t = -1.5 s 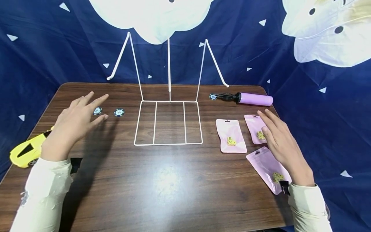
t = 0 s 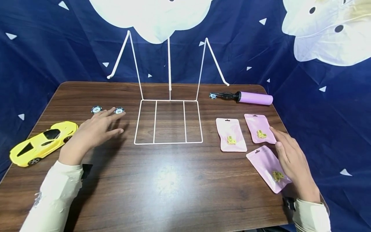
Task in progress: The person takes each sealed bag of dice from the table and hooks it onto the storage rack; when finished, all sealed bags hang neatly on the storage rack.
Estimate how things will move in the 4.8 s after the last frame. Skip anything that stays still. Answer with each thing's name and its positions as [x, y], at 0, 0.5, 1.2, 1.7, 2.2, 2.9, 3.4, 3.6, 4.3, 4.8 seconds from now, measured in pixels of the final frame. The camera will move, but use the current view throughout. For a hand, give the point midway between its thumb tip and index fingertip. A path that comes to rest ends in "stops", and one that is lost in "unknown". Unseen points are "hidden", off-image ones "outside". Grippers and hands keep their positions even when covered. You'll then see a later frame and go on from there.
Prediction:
left hand: [118, 122] [121, 125] [125, 129] [126, 134] [128, 137] [128, 137] [129, 138] [129, 138] [130, 142] [130, 144]
right hand: [270, 134] [274, 137] [277, 140] [277, 141] [276, 143] [276, 148] [276, 150] [276, 151] [277, 153] [277, 158]

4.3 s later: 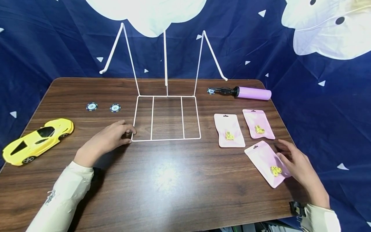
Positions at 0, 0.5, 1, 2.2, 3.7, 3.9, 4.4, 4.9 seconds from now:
large pink sealed bag of yellow dice: [267, 164] [267, 164] [267, 164] [268, 164] [270, 163] [269, 160] [269, 155] [266, 147]
right hand: [275, 148] [275, 153] [274, 155] [274, 157] [278, 156] [279, 154] [280, 149] [278, 143]

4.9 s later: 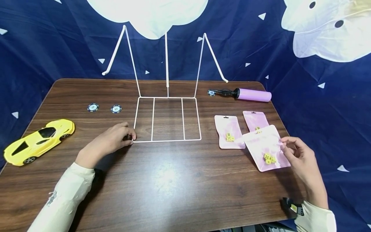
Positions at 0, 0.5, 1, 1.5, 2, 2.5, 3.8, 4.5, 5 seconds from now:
large pink sealed bag of yellow dice: [267, 148] [262, 138] [255, 130] [253, 127] [253, 125] [253, 123] [262, 116] [251, 113] [244, 112]
right hand: [278, 145] [276, 136] [267, 128] [266, 125] [265, 124] [267, 121] [276, 115] [265, 112] [258, 110]

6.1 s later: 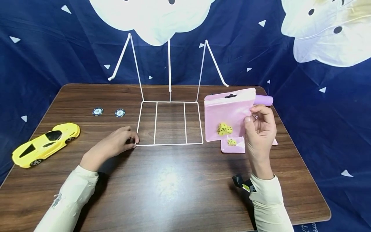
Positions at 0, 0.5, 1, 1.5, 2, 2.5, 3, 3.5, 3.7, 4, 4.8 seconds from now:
large pink sealed bag of yellow dice: [228, 116] [223, 115] [217, 114] [214, 113] [204, 111] [197, 109] [192, 107] [192, 107] [191, 107] [190, 107] [171, 108]
left hand: [131, 146] [131, 146] [131, 145] [131, 146] [131, 146] [131, 146] [131, 145] [122, 138] [116, 134] [104, 129] [86, 123]
right hand: [244, 112] [238, 113] [233, 112] [229, 111] [222, 109] [215, 107] [212, 105] [211, 104] [211, 104] [210, 104] [192, 105]

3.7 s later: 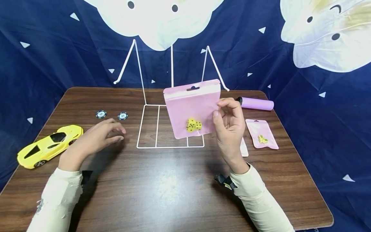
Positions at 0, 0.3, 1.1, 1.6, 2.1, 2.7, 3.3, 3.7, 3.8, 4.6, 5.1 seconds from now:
large pink sealed bag of yellow dice: [192, 110] [191, 110] [173, 111] [156, 113] [140, 113] [120, 113] [116, 110] [119, 109] [118, 110] [126, 91] [126, 91]
left hand: [118, 136] [107, 131] [89, 125] [91, 126] [91, 126] [87, 125] [85, 125] [87, 126] [88, 126] [87, 126] [92, 127]
right hand: [212, 107] [211, 108] [194, 108] [178, 110] [164, 107] [146, 109] [140, 106] [140, 104] [139, 104] [151, 100] [156, 103]

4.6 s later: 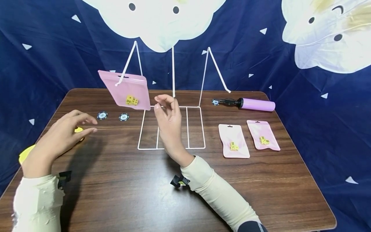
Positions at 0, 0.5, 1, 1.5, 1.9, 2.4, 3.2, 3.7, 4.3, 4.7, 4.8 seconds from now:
left hand: [89, 128] [93, 128] [103, 130] [111, 133] [116, 135] [123, 137] [129, 143] [131, 143] [134, 145] stops
right hand: [152, 102] [157, 105] [171, 107] [181, 110] [190, 111] [201, 109] [218, 111] [228, 112] [239, 114] [244, 116] [245, 116]

